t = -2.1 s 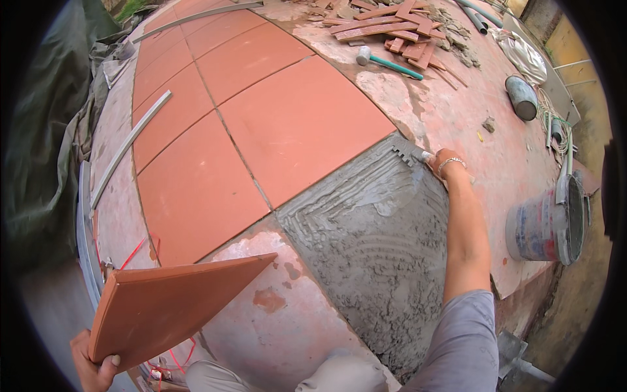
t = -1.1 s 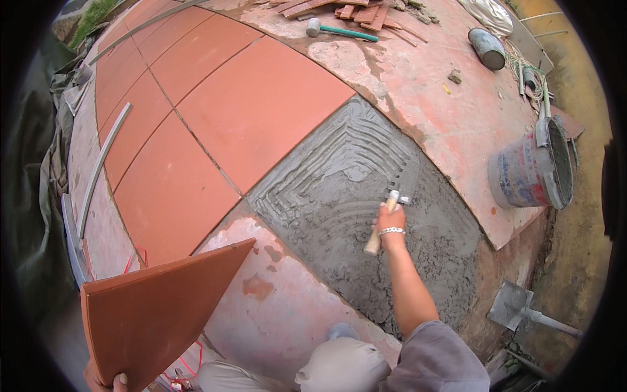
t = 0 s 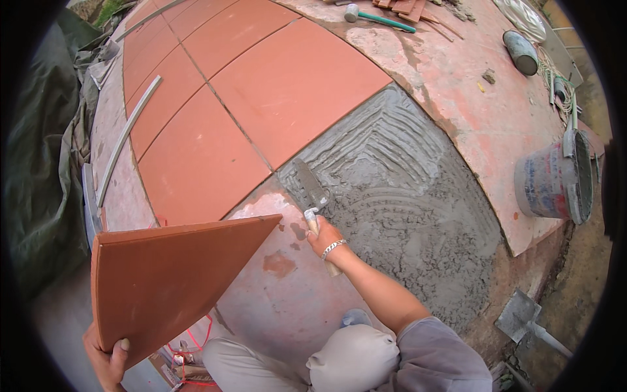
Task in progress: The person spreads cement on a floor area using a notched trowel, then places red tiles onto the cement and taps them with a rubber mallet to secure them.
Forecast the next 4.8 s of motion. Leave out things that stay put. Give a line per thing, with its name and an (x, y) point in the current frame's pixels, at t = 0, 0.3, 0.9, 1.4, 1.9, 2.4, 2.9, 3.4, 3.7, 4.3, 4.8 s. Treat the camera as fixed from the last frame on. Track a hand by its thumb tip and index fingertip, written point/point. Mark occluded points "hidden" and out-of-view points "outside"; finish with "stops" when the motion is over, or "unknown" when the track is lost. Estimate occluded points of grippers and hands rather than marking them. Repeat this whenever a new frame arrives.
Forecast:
large square red tile: (167, 279) (168, 284) (169, 285) (162, 289) (158, 281) (153, 280) (153, 281) (157, 275) (160, 274) (169, 277) (170, 275)
notched trowel with wooden handle: (312, 212) (372, 195) (411, 122) (384, 137) (330, 174) (323, 209) (380, 242) (374, 260) (414, 229) (435, 222) (426, 180)
left hand: (126, 343)/(118, 330) (128, 343)/(113, 314) (127, 347)/(117, 326) (125, 351)/(113, 332) (122, 348)/(109, 338) (123, 353)/(109, 341) (118, 349)/(101, 332) (122, 342)/(112, 324) (119, 340)/(113, 328) (124, 338)/(109, 314) (122, 335)/(113, 312)
right hand: (308, 233)/(318, 221) (372, 215)/(381, 204) (426, 137)/(426, 131) (409, 158)/(410, 145) (378, 183)/(375, 176) (380, 200)/(370, 196) (421, 241)/(409, 236) (385, 278)/(387, 263) (417, 237)/(422, 225) (415, 221)/(420, 220) (388, 175)/(397, 176)

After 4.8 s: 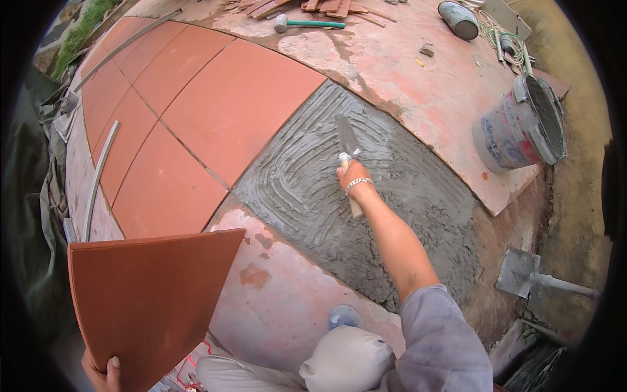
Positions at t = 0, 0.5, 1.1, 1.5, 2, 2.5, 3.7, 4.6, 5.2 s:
large square red tile: (149, 299) (151, 300) (156, 312) (149, 303) (143, 285) (139, 288) (139, 266) (46, 93) (329, 142)
notched trowel with wooden handle: (346, 157) (407, 182) (440, 239) (465, 308) (457, 322) stops
left hand: (116, 358)/(107, 341) (115, 355)/(104, 337) (115, 354)/(99, 331) (106, 347)/(97, 336) (93, 324)/(87, 315) (94, 326)/(91, 340) (86, 297)/(78, 298) unknown
right hand: (338, 169)/(349, 168) (396, 188)/(400, 193) (429, 243)/(426, 250) (458, 310)/(458, 314) (424, 259)/(426, 256) (247, 219)/(239, 207) (330, 159)/(324, 172) (205, 248)/(214, 227) (420, 226)/(409, 218)

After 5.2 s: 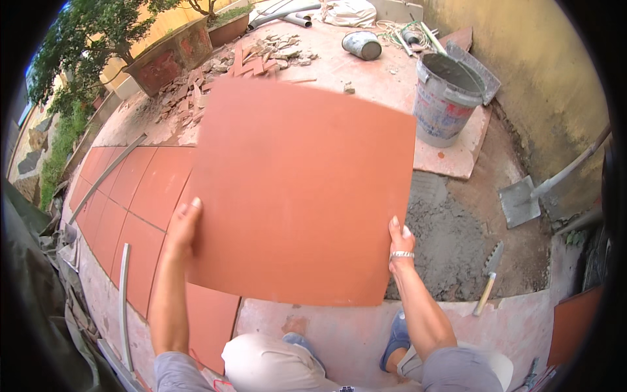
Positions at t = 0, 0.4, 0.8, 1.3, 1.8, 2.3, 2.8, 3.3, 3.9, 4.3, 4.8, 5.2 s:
large square red tile: (299, 194) (333, 234) (339, 230) (339, 227) (337, 227) stops
left hand: (196, 199)/(196, 205) (256, 228)/(258, 237) (264, 221)/(268, 229) (265, 217)/(267, 223) (263, 217)/(266, 223) (265, 218)/(263, 223) (262, 210)/(255, 214) (289, 236)/(281, 225) (288, 247)/(281, 234) (331, 280)/(329, 261) (344, 292)/(343, 276) (294, 287)/(295, 273)
right hand: (395, 219)/(387, 220) (403, 246)/(401, 252) (404, 236)/(405, 244) (402, 228)/(401, 237) (398, 229)/(397, 240) (402, 234)/(409, 244) (411, 234)/(416, 241) (394, 227)/(406, 215) (393, 239)/(405, 220) (388, 241)/(399, 222) (475, 279)/(478, 270) (491, 310)/(502, 306)

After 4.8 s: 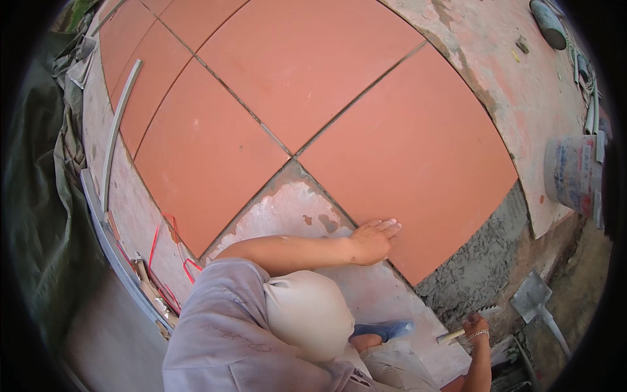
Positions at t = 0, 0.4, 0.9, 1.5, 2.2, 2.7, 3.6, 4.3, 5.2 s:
large square red tile: (419, 157) (419, 163) (419, 163) (419, 163) (419, 163) (419, 163) (420, 164) (423, 171) (520, 115)
notched trowel with wooden handle: (463, 329) (463, 329) (485, 327) (447, 295) (444, 293) (450, 292) (458, 301) (461, 306) (472, 322)
left hand: (384, 256)/(394, 236) (339, 223)/(351, 205) (343, 226)/(354, 207) (336, 253)/(338, 237) (339, 250)/(338, 236) (356, 240)/(351, 236) (371, 228)/(371, 230) (372, 234)/(371, 237) (586, 141)/(576, 144)
right hand: (466, 322)/(472, 315) (445, 342)/(451, 345) (456, 324)/(458, 325) (417, 306)/(418, 307) (425, 311)/(433, 308) (433, 311)/(439, 310) (441, 321)/(445, 321) (441, 324)/(446, 320) (453, 322)/(452, 326)

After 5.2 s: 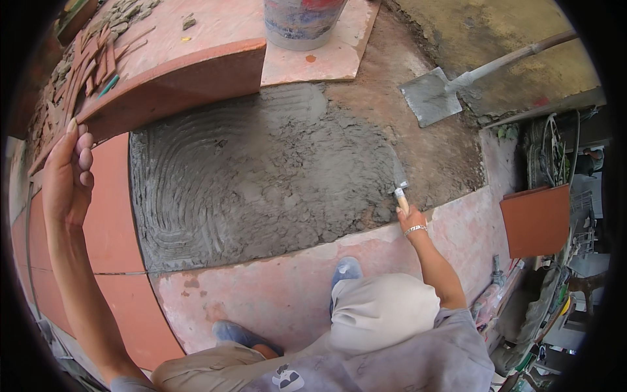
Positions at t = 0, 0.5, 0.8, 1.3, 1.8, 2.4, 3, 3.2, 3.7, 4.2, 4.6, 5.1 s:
large square red tile: (167, 90) (208, 66) (208, 65) (217, 65) (217, 63) (219, 71) (216, 66) (192, 83) (183, 91) (171, 95) (184, 89) (193, 86)
notched trowel with wooden handle: (400, 191) (298, 200) (196, 246) (184, 246) (172, 231) (186, 233) (174, 261) (183, 249) (406, 161) (396, 166) (340, 173) (178, 194)
left hand: (73, 126)/(82, 127) (84, 107)/(97, 116) (81, 117)/(98, 124) (77, 121)/(100, 127) (79, 122)/(101, 129) (82, 122)/(99, 131) (81, 124)/(97, 136) (81, 127)/(96, 136) (80, 129)/(93, 139) (80, 123)/(93, 135) (83, 126)/(101, 140) (83, 130)/(105, 144)
right hand: (398, 210)/(408, 211) (325, 214)/(335, 215) (223, 249)/(223, 235) (197, 243)/(207, 232) (185, 233)/(195, 223) (206, 236)/(208, 225) (198, 260)/(196, 252) (209, 247)/(212, 237) (403, 176)/(413, 180) (398, 182)/(409, 183) (355, 190)/(365, 195) (200, 200)/(202, 187)

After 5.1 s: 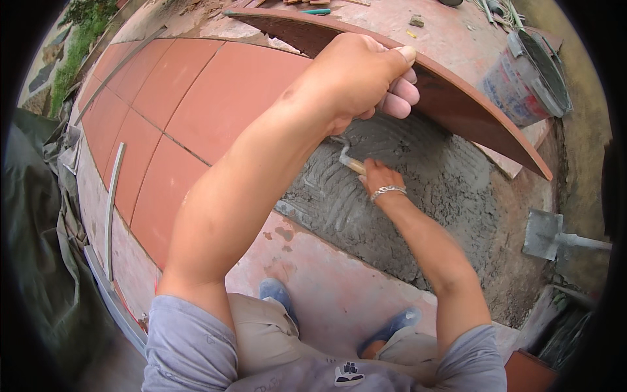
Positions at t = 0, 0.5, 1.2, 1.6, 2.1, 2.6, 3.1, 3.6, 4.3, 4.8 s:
large square red tile: (436, 93) (439, 88) (450, 103) (456, 110) (449, 105) (440, 118) (459, 132) (457, 129) (445, 108) (456, 106)
notched trowel with wooden handle: (345, 157) (338, 150) (365, 188) (483, 276) (463, 295) (452, 294) (431, 250) (396, 260) (423, 218) (494, 249)
left hand: (416, 52)/(407, 81) (420, 50)/(410, 79) (409, 45)/(403, 74) (387, 49)/(383, 67) (373, 43)/(374, 58) (375, 35)/(378, 50) (393, 43)/(393, 70) (395, 43)/(394, 67) (397, 47)/(394, 69) (394, 45)/(386, 68)
right hand: (362, 179)/(370, 169) (353, 162)/(360, 160) (379, 196)/(393, 199) (472, 291)/(477, 296) (452, 305)/(455, 312) (438, 308)/(442, 310) (429, 279)/(439, 269) (406, 287)/(414, 273) (429, 239)/(437, 238) (482, 261)/(486, 266)

